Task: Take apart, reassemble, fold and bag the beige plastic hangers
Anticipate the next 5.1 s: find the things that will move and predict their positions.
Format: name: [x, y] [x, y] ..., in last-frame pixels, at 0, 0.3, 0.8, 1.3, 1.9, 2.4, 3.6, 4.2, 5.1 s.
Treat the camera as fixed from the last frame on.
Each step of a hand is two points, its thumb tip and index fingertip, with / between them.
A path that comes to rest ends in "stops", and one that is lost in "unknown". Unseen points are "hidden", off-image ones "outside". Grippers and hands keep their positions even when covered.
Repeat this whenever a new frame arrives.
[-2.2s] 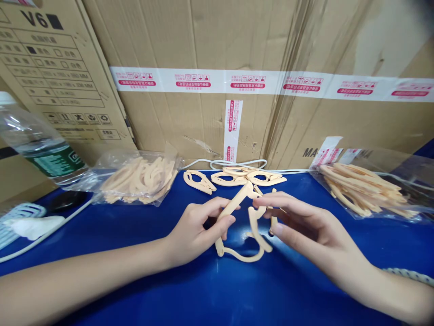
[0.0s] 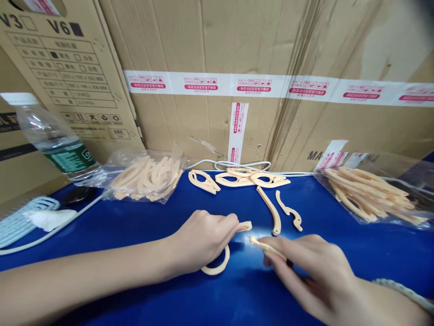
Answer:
beige curved hanger arm: [241, 226] [234, 211] [211, 224] [215, 224] [231, 230] [233, 227] [222, 212] [232, 201] [231, 200]
beige hanger hook: [220, 268] [219, 249] [231, 236] [235, 236] [252, 216] [271, 212] [279, 239] [276, 225] [256, 201]
beige hanger end clip: [270, 249] [275, 217] [291, 203] [290, 209] [284, 195] stops
left hand: [241, 228]/[229, 240] [238, 209]/[236, 224] [231, 196]/[231, 202] [232, 196]/[230, 201] [239, 208]/[228, 204] [234, 216]/[240, 198] [248, 256]/[242, 263] [237, 240]/[250, 244] [239, 236]/[247, 239]
right hand: [261, 255]/[267, 275] [271, 218]/[268, 231] [290, 199]/[290, 210] [293, 206]/[296, 220] [253, 263]/[243, 245] [259, 253]/[254, 244] [263, 236]/[267, 246] [272, 228]/[255, 230] [258, 233]/[246, 227]

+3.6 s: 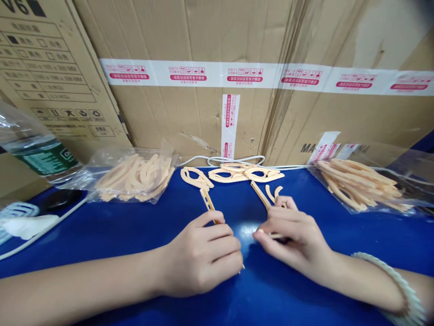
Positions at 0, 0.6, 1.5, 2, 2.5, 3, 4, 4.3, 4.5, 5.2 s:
beige curved hanger arm: [213, 211] [224, 199] [223, 198] [222, 195] [223, 195] [226, 212] [222, 208] stops
beige hanger hook: [273, 235] [269, 222] [249, 198] [242, 194] [244, 197] stops
beige curved hanger arm: [194, 182] [194, 182] [194, 182] [194, 182] [194, 182] [194, 182] [189, 200] [212, 200] [230, 235] [197, 220]
left hand: [240, 254]/[236, 262] [231, 238]/[243, 241] [232, 234]/[241, 236] [233, 229]/[241, 230] [231, 229]/[243, 229] [222, 217]/[237, 214] [178, 199]/[197, 198] [215, 211]/[214, 204] [247, 247]/[243, 231] [205, 197]/[203, 177]
right hand: [257, 233]/[260, 243] [265, 225]/[248, 228] [251, 230]/[240, 224] [254, 229]/[239, 216] [252, 259]/[238, 257] [256, 267]/[241, 262] [254, 272]/[240, 271] [267, 247]/[251, 243] [259, 250]/[254, 250] [272, 208]/[269, 221]

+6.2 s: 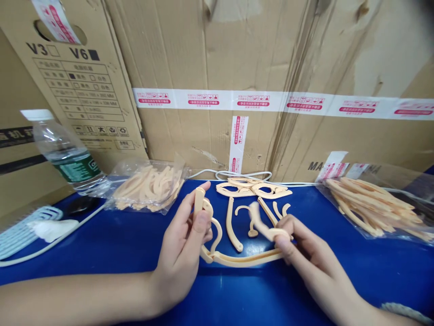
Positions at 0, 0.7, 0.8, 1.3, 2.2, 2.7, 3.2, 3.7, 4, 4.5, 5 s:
beige curved hanger arm: [199, 226] [238, 283] [239, 289] [235, 301] [231, 308] [206, 279] [213, 270] [222, 274] [227, 276] [230, 254] [229, 253]
beige curved hanger arm: [250, 261] [253, 256] [253, 260] [249, 272] [251, 273] [225, 279] [235, 270] [249, 265] [257, 254] [289, 239] [291, 236]
beige hanger hook: [219, 230] hidden hidden hidden hidden hidden [227, 273] [239, 269] [244, 270] [247, 247] [248, 249]
beige hanger end clip: [263, 228] [299, 243] [301, 249] [311, 289] [295, 228] [292, 214] [278, 214] stops
beige hanger end clip: [207, 208] hidden hidden hidden hidden [226, 249] [226, 244] [232, 240] [237, 240] [237, 222] [236, 224]
left hand: [207, 209]/[206, 184] [252, 260]/[258, 257] [256, 264]/[260, 261] [254, 266]/[254, 287] [254, 262]/[246, 290] [246, 230]/[247, 240] [248, 231]/[246, 229] [239, 216]/[251, 222] [247, 240]/[256, 230] [246, 233]/[241, 261] [247, 236]/[241, 270]
right hand: [276, 232]/[283, 252] [270, 249]/[269, 253] [269, 253]/[267, 259] [282, 274]/[260, 278] [293, 301]/[258, 292] [300, 227]/[282, 204] [293, 213]/[281, 198] [263, 314]/[247, 307] [266, 306]/[251, 302] [274, 285]/[261, 287] [276, 281]/[264, 290]

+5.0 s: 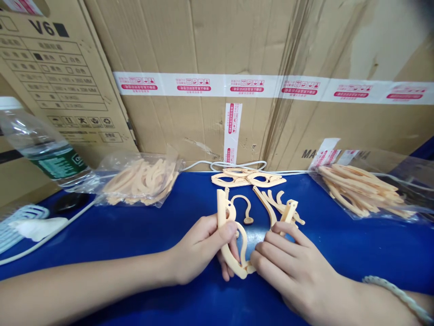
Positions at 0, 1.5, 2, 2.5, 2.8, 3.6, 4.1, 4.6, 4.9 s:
beige curved hanger arm: [224, 240] [216, 228] [218, 228] [231, 237] [223, 235] [243, 229] [246, 240] [242, 238] [234, 221]
beige curved hanger arm: [285, 220] [257, 205] [258, 199] [262, 205] stops
beige hanger hook: [243, 235] [233, 218] [235, 218] [242, 253] [262, 257] [227, 259] [222, 269] [216, 281] [212, 289]
beige hanger end clip: [231, 212] [218, 197] [218, 198] [243, 207] [240, 203] [282, 267] [283, 288] [275, 284] [273, 273]
left hand: [242, 223]/[237, 255] [229, 201]/[224, 225] [229, 211]/[227, 226] [242, 223]/[242, 227] [236, 216]/[238, 223] [235, 234]/[243, 224] [237, 245]/[243, 239] [230, 243]/[235, 246] [233, 222]/[239, 234]
right hand: [271, 263]/[259, 272] [261, 231]/[257, 230] [263, 228]/[261, 227] [264, 263]/[244, 251] [268, 256]/[251, 228] [259, 228]/[249, 216] [248, 241]/[236, 233] [249, 254]/[267, 278] [257, 240]/[256, 257]

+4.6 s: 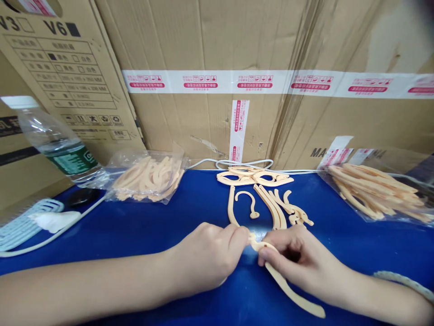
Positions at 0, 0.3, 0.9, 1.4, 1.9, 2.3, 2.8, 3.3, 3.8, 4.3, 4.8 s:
beige curved hanger arm: [248, 237] [241, 220] [207, 248] [228, 243] [232, 229] [239, 231] [226, 225] [218, 220] [215, 219] [228, 199] [229, 202]
beige hanger hook: [222, 279] [218, 287] [210, 232] [247, 229] [262, 208] [278, 212] [283, 218] [277, 220] [279, 214] [255, 199] [251, 202]
beige hanger end clip: [285, 285] [283, 274] [291, 203] [288, 202] [284, 201] stops
left hand: [237, 242]/[241, 245] [240, 220]/[245, 233] [232, 197]/[233, 206] [231, 195]/[222, 201] [228, 194]/[218, 198] [229, 216]/[229, 198] [255, 256]/[256, 253] [247, 251]/[246, 260] [245, 250]/[245, 260] [234, 236]/[242, 239] [242, 243]/[254, 237]
right hand: [256, 254]/[275, 278] [264, 240]/[263, 257] [296, 199]/[297, 211] [289, 227]/[272, 222] [267, 254]/[251, 240] [265, 257]/[264, 248] [266, 269]/[270, 256] [263, 261]/[267, 259] [265, 254]/[269, 253] [262, 229]/[257, 228] [266, 222]/[256, 222]

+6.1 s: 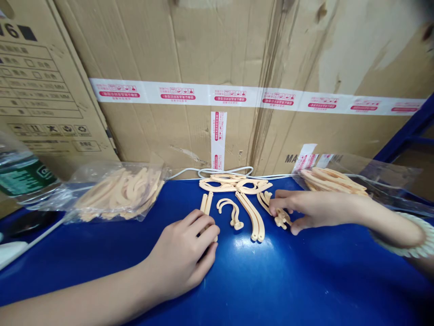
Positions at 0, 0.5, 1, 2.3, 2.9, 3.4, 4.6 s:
folded beige hanger: [254, 186] [254, 186] [254, 186] [252, 186] [256, 181] [255, 199] [228, 237]
left hand: [212, 241]/[218, 242] [215, 243]/[221, 240] [216, 242]/[223, 243] [220, 259]/[230, 263] [220, 259]/[231, 263] [213, 251]/[221, 221] [213, 259]/[214, 254]
right hand: [292, 227]/[275, 223] [282, 220]/[266, 206] [262, 234]/[258, 232] [267, 185]/[257, 181] [268, 187]/[267, 181] [266, 183]/[265, 184] [251, 213]/[257, 213]

